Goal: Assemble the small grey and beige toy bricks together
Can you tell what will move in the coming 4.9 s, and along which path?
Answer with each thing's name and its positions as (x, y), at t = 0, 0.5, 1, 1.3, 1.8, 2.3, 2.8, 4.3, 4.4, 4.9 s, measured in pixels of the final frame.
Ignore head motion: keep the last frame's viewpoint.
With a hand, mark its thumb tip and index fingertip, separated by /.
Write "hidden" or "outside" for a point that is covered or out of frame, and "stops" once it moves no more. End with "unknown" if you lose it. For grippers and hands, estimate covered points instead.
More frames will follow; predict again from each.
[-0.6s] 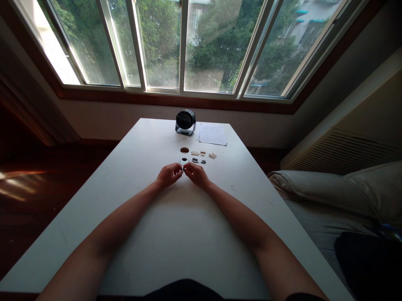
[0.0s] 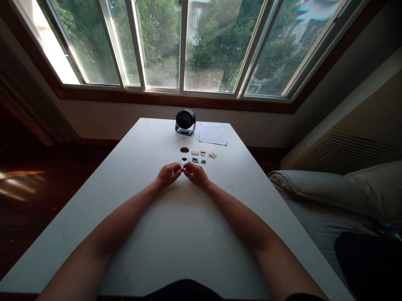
small grey toy brick piece: (182, 169) (182, 168) (192, 163) (203, 161) (202, 161) hidden hidden hidden hidden hidden
right hand: (185, 171)/(184, 169) (185, 172)/(182, 168) (194, 167)/(194, 163) (205, 164)/(205, 162) (203, 165)/(204, 163) (203, 163)/(201, 162) (188, 172)/(185, 169) (184, 173)/(185, 171) stops

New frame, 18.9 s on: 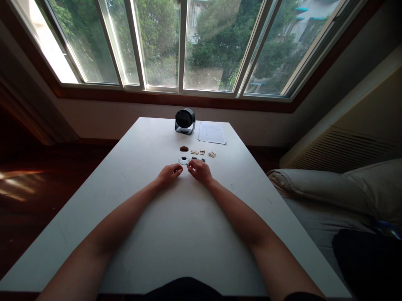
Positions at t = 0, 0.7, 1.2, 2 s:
small grey toy brick piece: (188, 166) (203, 163) hidden hidden
left hand: (181, 171)/(183, 172) (181, 171)/(181, 173) (174, 168)/(175, 168) (179, 176)/(178, 163)
right hand: (189, 167)/(190, 167) (205, 161)/(207, 162) (194, 165)/(194, 166) (182, 176)/(182, 172)

